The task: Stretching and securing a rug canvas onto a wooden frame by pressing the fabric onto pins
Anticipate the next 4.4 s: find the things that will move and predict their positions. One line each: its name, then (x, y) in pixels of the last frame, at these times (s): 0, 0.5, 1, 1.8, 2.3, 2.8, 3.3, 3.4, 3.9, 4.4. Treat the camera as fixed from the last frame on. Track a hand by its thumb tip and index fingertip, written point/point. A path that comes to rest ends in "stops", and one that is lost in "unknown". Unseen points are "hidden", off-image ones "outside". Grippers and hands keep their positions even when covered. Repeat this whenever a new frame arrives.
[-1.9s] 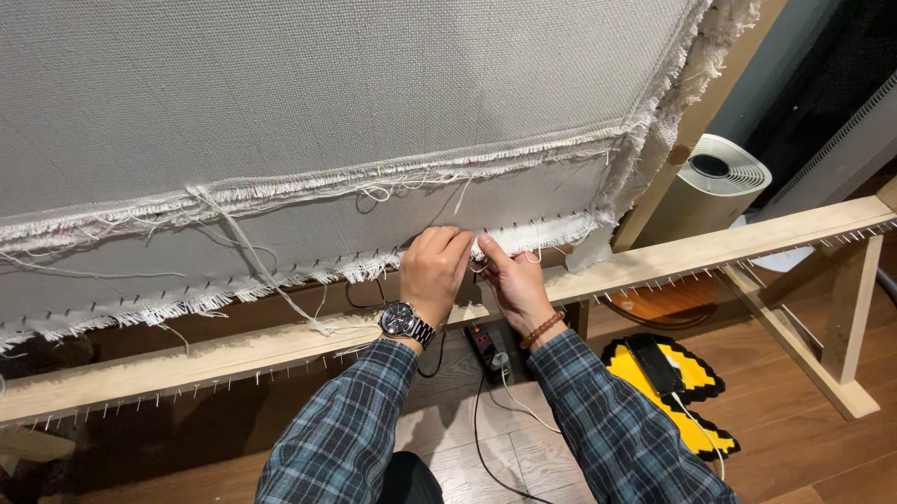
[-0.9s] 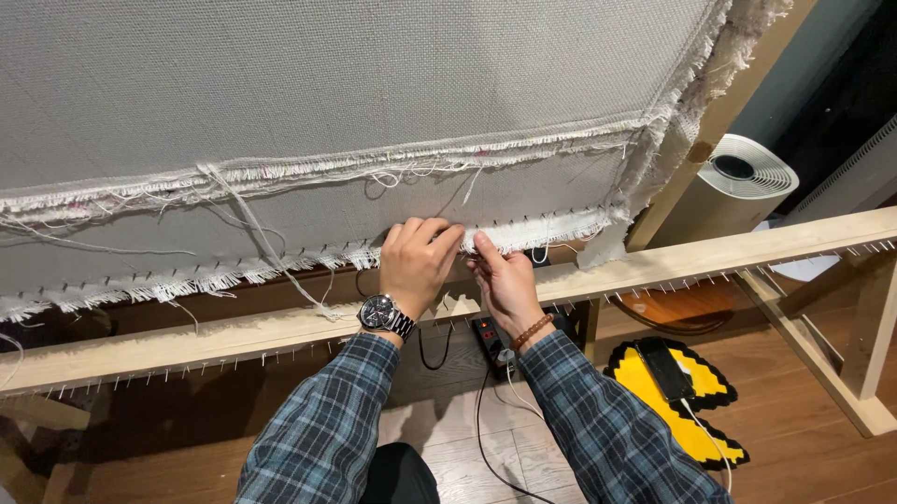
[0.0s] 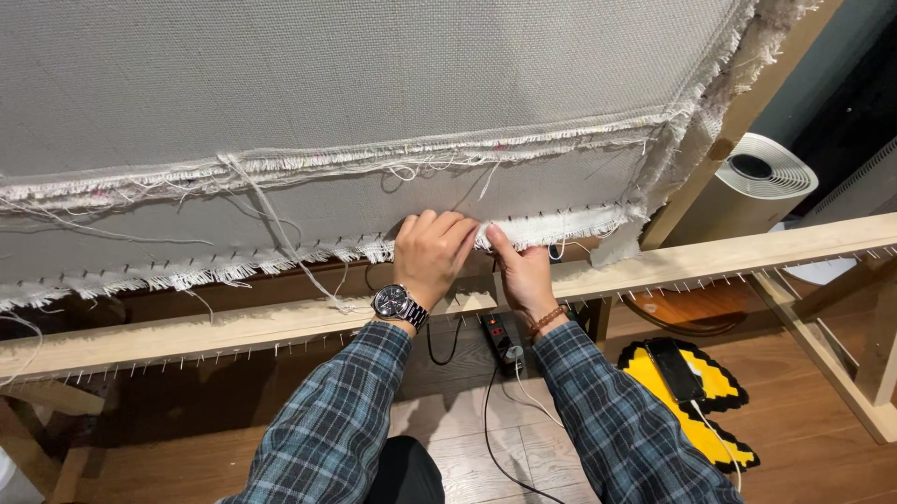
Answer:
grey-white rug canvas with frayed edges: (373, 129) (373, 132) (376, 133) (373, 140) (372, 141) (376, 145) (377, 149) stops
left hand: (474, 229)/(472, 224) (474, 231)/(473, 226) (473, 229)/(471, 223) (456, 233)/(457, 225) (457, 228)/(455, 227) (460, 230)/(455, 227) (459, 230)/(456, 227) (458, 231)/(456, 227) (451, 233)/(453, 226) (438, 236)/(439, 229)
right hand: (493, 245)/(498, 243) (498, 249)/(497, 250) (489, 229)/(487, 243) (470, 229)/(474, 242) (480, 240)/(482, 251) (481, 244)/(482, 250) (475, 233)/(477, 259) (472, 230)/(471, 251) (477, 237)/(471, 253) (449, 232)/(450, 231)

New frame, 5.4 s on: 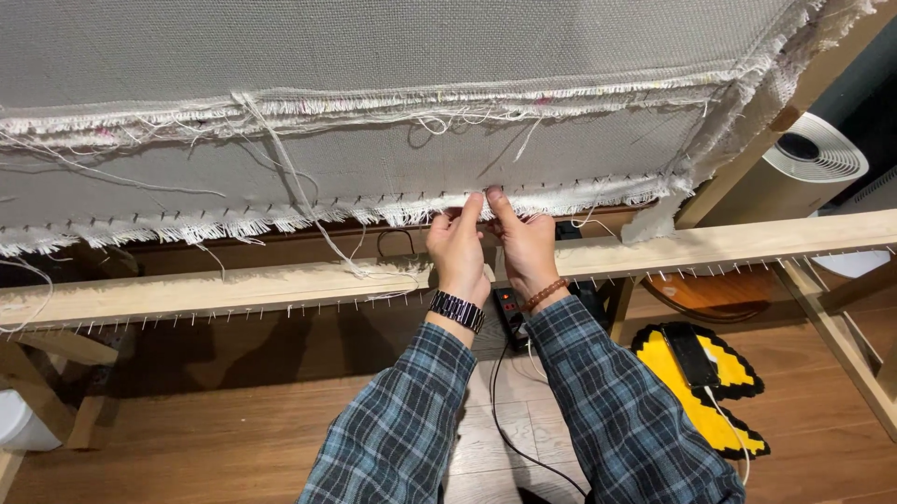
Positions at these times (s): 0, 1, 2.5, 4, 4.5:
left hand: (481, 194)/(469, 210) (486, 189)/(485, 202) (474, 193)/(466, 203) (465, 202)/(464, 215) (460, 198)/(450, 214)
right hand: (490, 197)/(493, 225) (501, 215)/(508, 207) (489, 194)/(496, 193) (487, 191)/(495, 200) (496, 205)/(503, 207)

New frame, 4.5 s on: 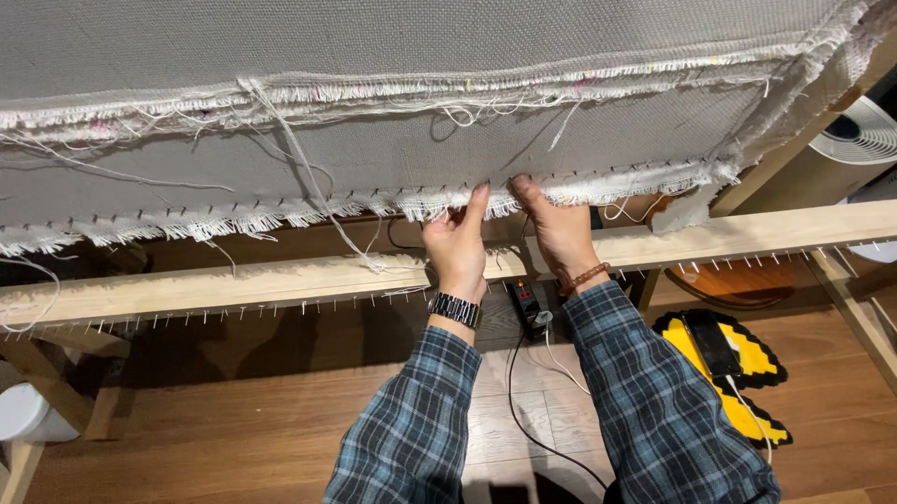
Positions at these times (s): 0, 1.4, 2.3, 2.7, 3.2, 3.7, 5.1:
grey-white rug canvas with frayed edges: (421, 106) (418, 109) (411, 108) (405, 108) stops
left hand: (486, 190)/(474, 206) (471, 180)/(461, 203) (460, 198)/(447, 209) (441, 191)/(432, 222) (439, 198)/(429, 230) (436, 204)/(411, 222) (418, 204)/(417, 232)
right hand: (522, 196)/(529, 198) (485, 180)/(498, 195) (469, 210)/(497, 187) (471, 197)/(490, 186) (472, 196)/(491, 188) (471, 190)/(500, 174) (446, 194)/(477, 221)

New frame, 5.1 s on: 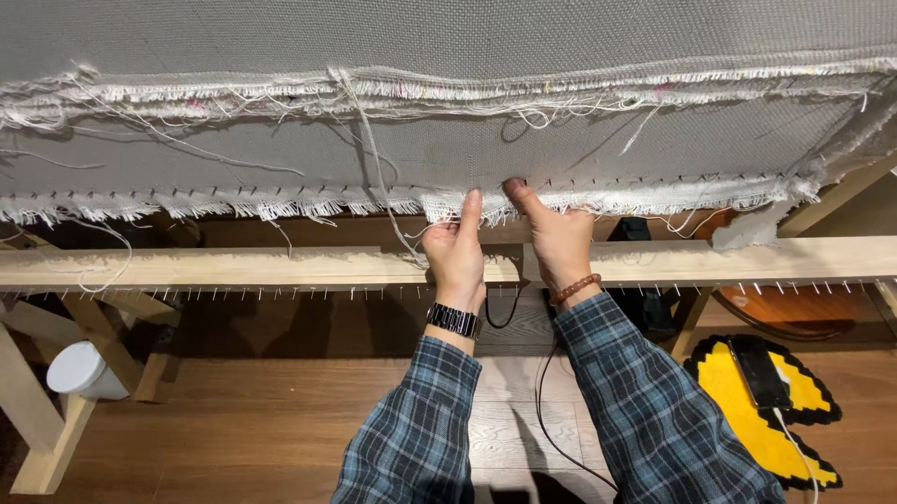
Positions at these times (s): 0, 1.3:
left hand: (477, 199)/(473, 226) (448, 194)/(436, 245)
right hand: (506, 191)/(532, 220) (485, 183)/(498, 220)

